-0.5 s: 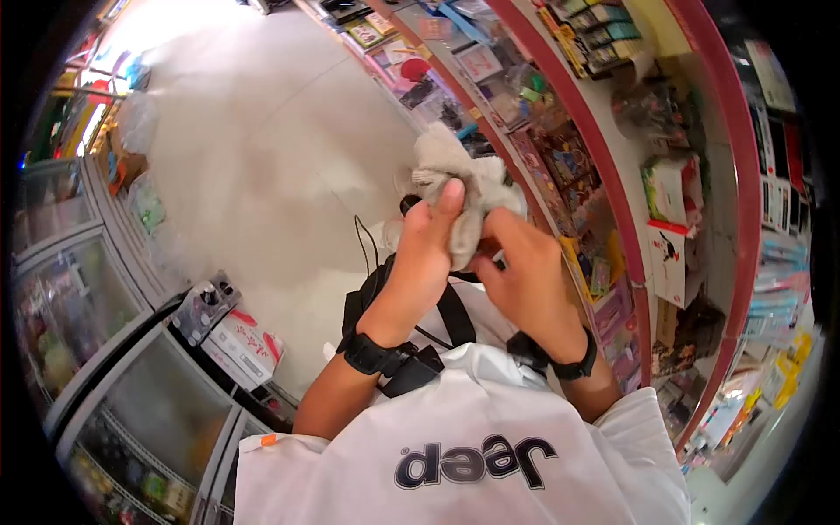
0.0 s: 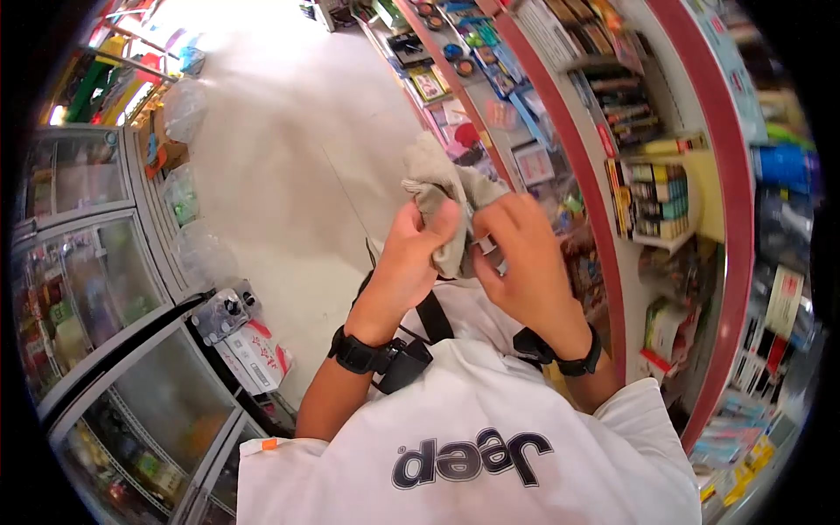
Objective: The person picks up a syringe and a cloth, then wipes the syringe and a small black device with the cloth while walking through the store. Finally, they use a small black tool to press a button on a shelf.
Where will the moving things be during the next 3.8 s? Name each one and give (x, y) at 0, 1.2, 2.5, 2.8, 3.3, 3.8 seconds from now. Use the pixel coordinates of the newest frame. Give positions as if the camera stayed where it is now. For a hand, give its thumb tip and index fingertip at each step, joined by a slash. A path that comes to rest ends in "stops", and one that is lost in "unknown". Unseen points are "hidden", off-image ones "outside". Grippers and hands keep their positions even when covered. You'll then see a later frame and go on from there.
light grey cloth: (446, 199) outside outside outside outside outside
left hand: (437, 195)/(461, 186) outside outside outside outside unknown
right hand: (485, 251)/(484, 232) outside outside outside outside outside

